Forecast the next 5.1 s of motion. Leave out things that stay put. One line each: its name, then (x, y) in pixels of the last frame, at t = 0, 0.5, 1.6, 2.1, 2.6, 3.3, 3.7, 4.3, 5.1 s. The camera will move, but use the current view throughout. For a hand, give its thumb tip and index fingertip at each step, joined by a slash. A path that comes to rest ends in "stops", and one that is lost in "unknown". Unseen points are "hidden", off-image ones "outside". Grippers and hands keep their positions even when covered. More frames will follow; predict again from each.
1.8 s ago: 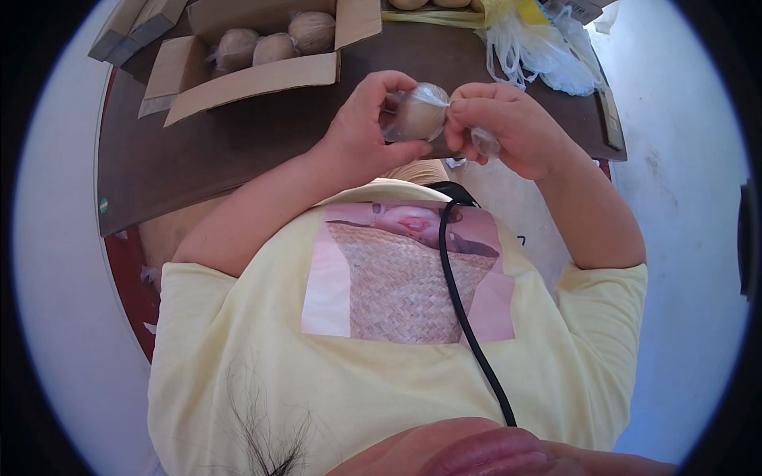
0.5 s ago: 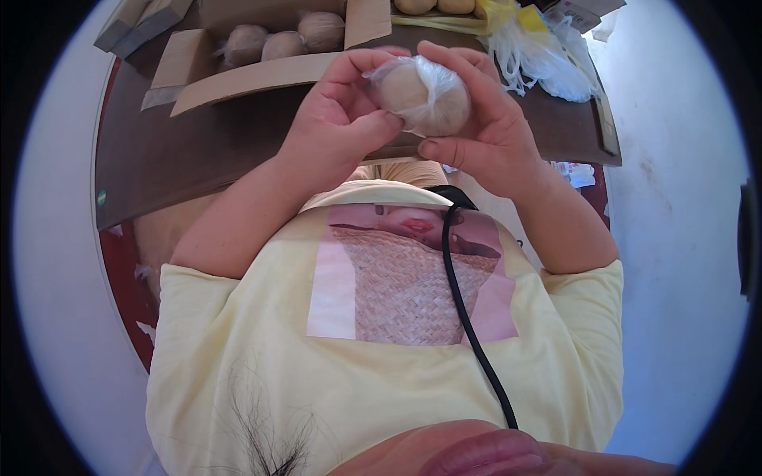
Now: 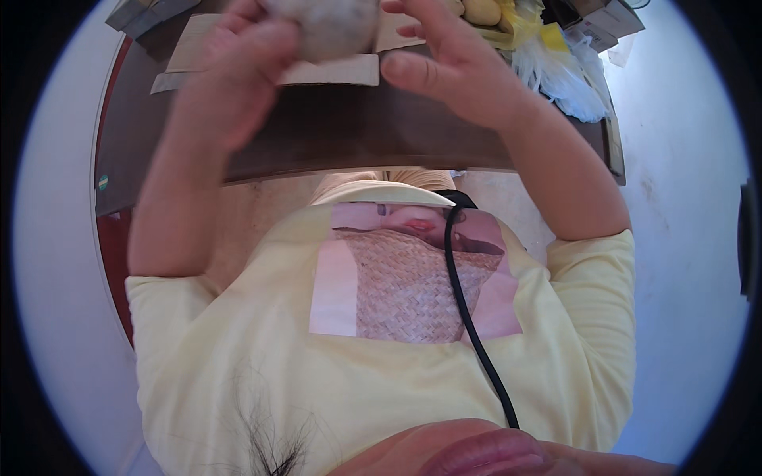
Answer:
cardboard box: (286, 57) (284, 56) (385, 86) stops
plastic-wrapped potato: (327, 24) (249, 37) (346, 85) (339, 82) (343, 85) (344, 93) (343, 98) (324, 92) (352, 91)
plastic-wrapped potato: (274, 30) (274, 30) (367, 60) (363, 58) (366, 58) (372, 68) (367, 69) stops
plastic-wrapped potato: (310, 48) (304, 52) (400, 89) (400, 89) (405, 90) (409, 96) (405, 98) (405, 95) (406, 91)
left hand: (269, 26)/outside (247, 40)/(252, 29) (331, 93)/(342, 74) (318, 86)/(330, 74) (321, 81)/(342, 70) (322, 88)/(368, 73) (318, 93)/(363, 82) (238, 81)/(239, 68) (295, 101)/(313, 79)
right hand: (378, 73)/outside (303, 59)/(293, 44) (385, 60)/(367, 52) (391, 73)/(378, 52) (415, 95)/(390, 74) (426, 108)/(389, 79) (426, 105)/(392, 79) (358, 101)/(336, 87) (400, 82)/(377, 63)

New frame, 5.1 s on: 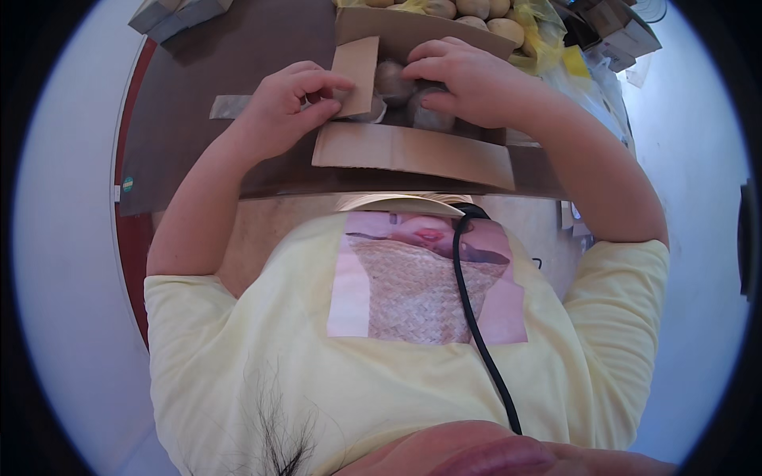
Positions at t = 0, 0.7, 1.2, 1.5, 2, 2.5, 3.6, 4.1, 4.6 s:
left hand: (327, 108)/(345, 88) (336, 111)/(344, 102) (326, 111)/(340, 102) (333, 120)/(348, 107) (342, 124)/(360, 114) (325, 195)/(340, 127) (351, 126)/(353, 108) (364, 140)/(360, 116) (390, 135)/(368, 96)
right hand: (428, 100)/(408, 79) (440, 123)/(417, 86) (547, 118)/(550, 79) (503, 139)/(502, 92) (464, 119)/(464, 103) (517, 202)/(483, 129) (501, 113)/(525, 76) (501, 113)/(504, 94) (501, 126)/(504, 95)

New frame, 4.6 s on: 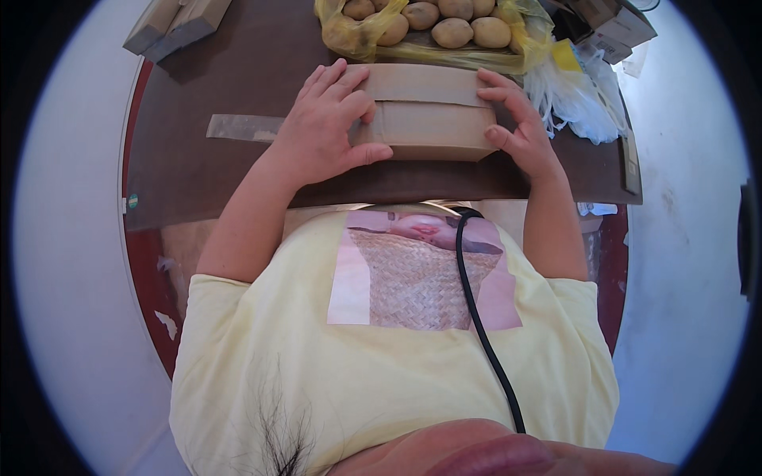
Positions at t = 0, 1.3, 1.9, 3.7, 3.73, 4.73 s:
strip of clear packing tape: (244, 127) (244, 127) (244, 127) (244, 127) (244, 127) (279, 113)
left hand: (381, 148)/(357, 115) (373, 150)/(370, 91) (373, 150)/(368, 100) (290, 148)/(306, 149) (282, 150)/(306, 159) (217, 103)/(230, 113)
right hand: (481, 126)/(482, 96) (463, 145)/(478, 91) (465, 148)/(480, 97) (392, 152)/(385, 85) (391, 151)/(385, 85) unknown

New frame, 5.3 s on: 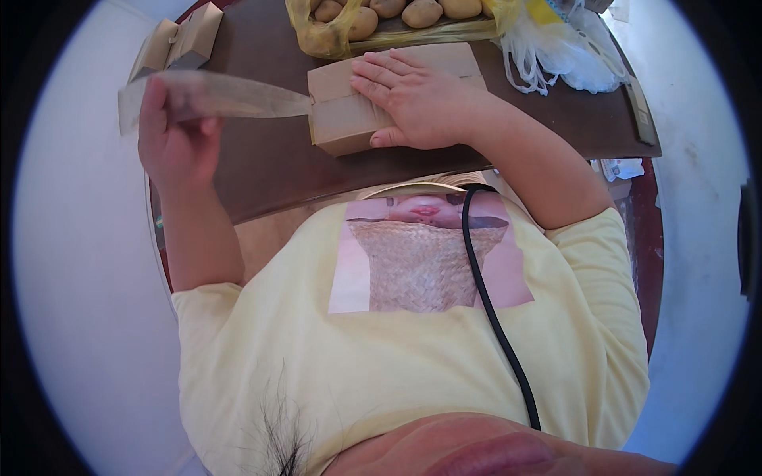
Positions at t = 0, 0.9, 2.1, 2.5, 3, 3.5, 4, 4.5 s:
strip of clear packing tape: (220, 95) (361, 80) (376, 17) (409, 33) (448, 60) (419, 72) (412, 76) (413, 78)
left hand: (149, 86)/(175, 93) outside/(422, 36) (407, 14)/(417, 44) (408, 20)/(439, 49) (409, 20)/(435, 37) (384, 56)/(381, 15) (390, 135)/(359, 59) (385, 134)/(349, 57)
right hand: (375, 134)/(357, 76) (373, 142)/(362, 90) (429, 103)/(430, 67) (409, 58)/(427, 16) (484, 40)/(478, 28) (488, 51)/(483, 40) (499, 57)/(490, 46) (505, 57)/(494, 50)

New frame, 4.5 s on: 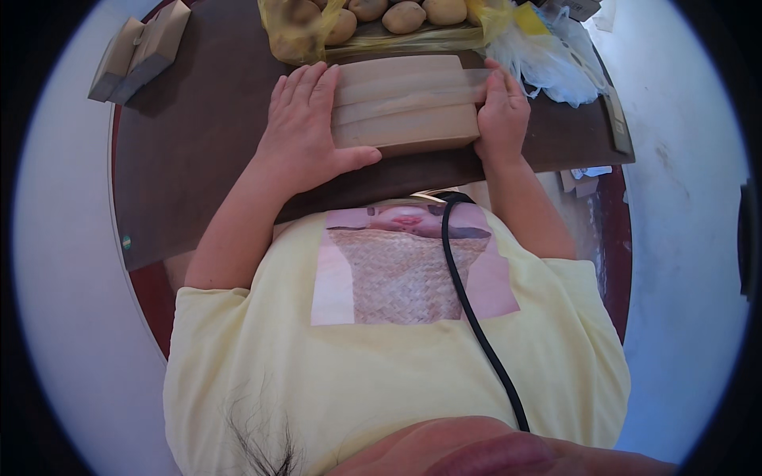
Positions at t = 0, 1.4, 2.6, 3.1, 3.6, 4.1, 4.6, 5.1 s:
left hand: (367, 148)/(333, 65) (327, 162)/(283, 75) (294, 115)/(288, 111) (290, 108)/(293, 101) (294, 106)/(293, 99) (284, 106)/(291, 92) (259, 115)/(289, 111) (355, 147)/(349, 63)

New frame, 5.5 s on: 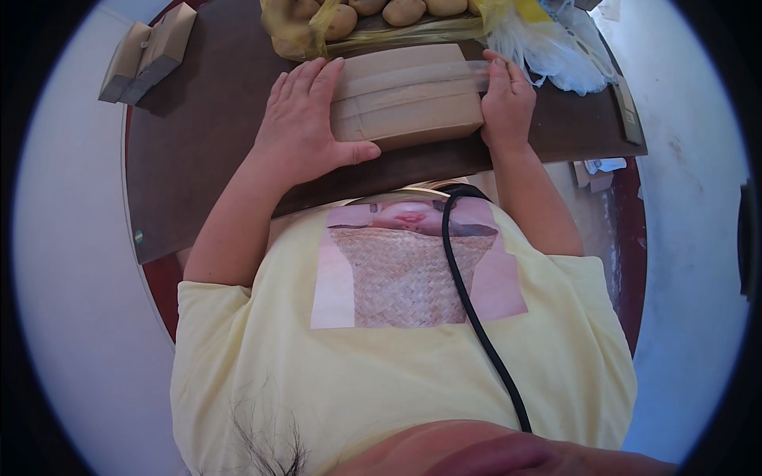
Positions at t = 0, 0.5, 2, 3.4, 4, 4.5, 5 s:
cardboard box: (388, 101) (387, 99) (389, 99) (369, 101) (367, 98) (365, 96) (361, 103)
strip of clear packing tape: (402, 81) (402, 80) (401, 79) (396, 78) (404, 81) (404, 81) (368, 85)
left hand: (368, 147)/(335, 58) (361, 142)/(339, 63) (366, 142)/(340, 63) (372, 145)/(387, 60) (382, 135)/(397, 57) (378, 136)/(394, 59) (329, 145)/(314, 65)
right hand: (495, 60)/(483, 56) (493, 59)/(480, 56) (466, 77)/(472, 66) (442, 100)/(445, 71) (456, 95)/(447, 80) (449, 92)/(444, 89) (446, 96)/(444, 94)

